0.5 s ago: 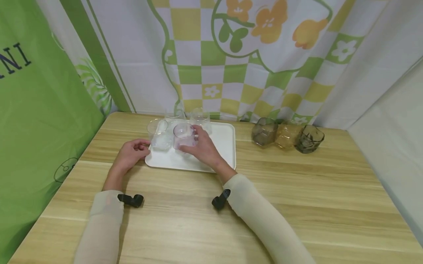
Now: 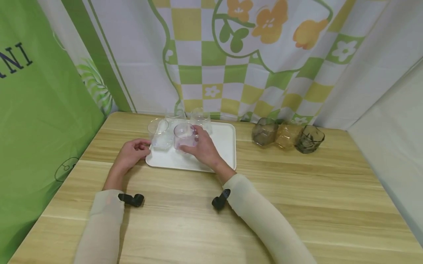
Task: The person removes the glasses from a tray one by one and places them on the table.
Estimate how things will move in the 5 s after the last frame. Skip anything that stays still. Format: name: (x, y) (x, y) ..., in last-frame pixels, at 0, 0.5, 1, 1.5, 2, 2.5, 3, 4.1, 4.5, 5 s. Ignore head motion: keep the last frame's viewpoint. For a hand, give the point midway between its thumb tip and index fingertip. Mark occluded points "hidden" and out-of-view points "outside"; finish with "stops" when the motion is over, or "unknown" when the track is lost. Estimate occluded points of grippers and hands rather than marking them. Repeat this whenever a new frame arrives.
pink tinted glass: (185, 137) (187, 137) (197, 135) (213, 135) (233, 136) (257, 138) (286, 137) (332, 123) (344, 124) (345, 132)
right hand: (189, 136) (192, 136) (202, 136) (219, 135) (238, 137) (263, 138) (291, 136) (340, 123) (349, 124) (349, 130)

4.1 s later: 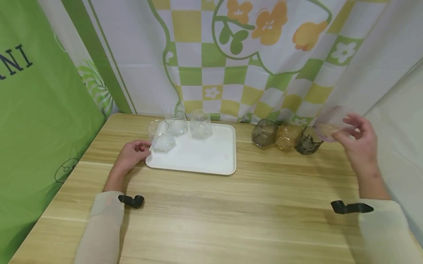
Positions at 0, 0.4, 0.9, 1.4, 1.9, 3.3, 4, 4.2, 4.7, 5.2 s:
pink tinted glass: (332, 125) (344, 125) (345, 133) (339, 139) (336, 142) stops
right hand: (340, 124) (349, 125) (349, 131) (341, 135) (339, 139) (353, 135) (323, 131) (312, 130) (288, 130) (264, 128)

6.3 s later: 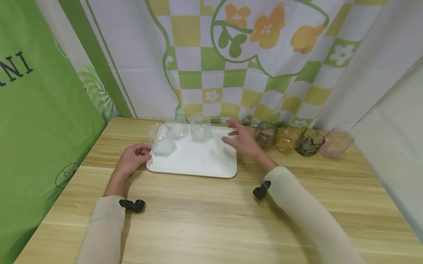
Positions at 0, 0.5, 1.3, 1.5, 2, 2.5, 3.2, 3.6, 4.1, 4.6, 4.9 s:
clear faceted glass: (201, 128) (201, 128) (201, 128) (201, 127) (201, 128) (201, 129) (217, 133) (230, 138) (251, 144) (275, 149) (295, 150)
right hand: (227, 129) (215, 128) (206, 123) (206, 124) (206, 126) (205, 124) (219, 129) (233, 134) (254, 140) (279, 146) (299, 148)

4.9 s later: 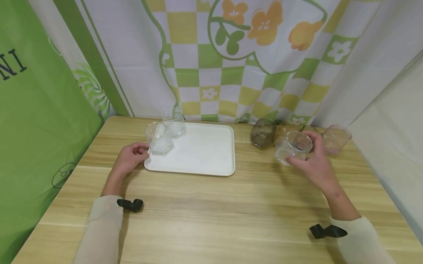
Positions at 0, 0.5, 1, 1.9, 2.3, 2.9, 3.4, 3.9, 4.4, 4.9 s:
clear faceted glass: (293, 148) (318, 153) (327, 157) stops
right hand: (297, 145) (320, 148) (330, 152) (333, 152) (332, 151) (336, 150) (325, 145) (300, 141) (259, 144) (231, 139)

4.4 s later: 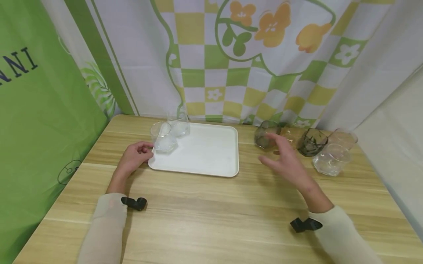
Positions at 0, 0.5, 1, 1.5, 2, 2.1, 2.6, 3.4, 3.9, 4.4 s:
clear faceted glass: (179, 124) (179, 124) (179, 124) (179, 124) (179, 124) (179, 124) (179, 123) (178, 123) (183, 122) (195, 125)
right hand: (264, 146) (236, 140) (214, 132) (197, 125) (190, 122) (189, 122) (185, 119) (183, 119) (187, 120) (201, 121)

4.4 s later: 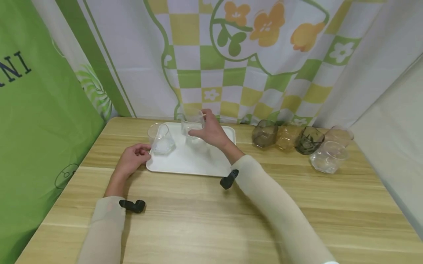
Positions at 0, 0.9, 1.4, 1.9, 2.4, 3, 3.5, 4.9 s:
clear faceted glass: (192, 126) (229, 143) (260, 150) (281, 157) (298, 158) (304, 155) stops
right hand: (198, 121) (234, 140) (263, 149) (286, 156) (302, 158) (308, 155) (308, 153) (314, 149)

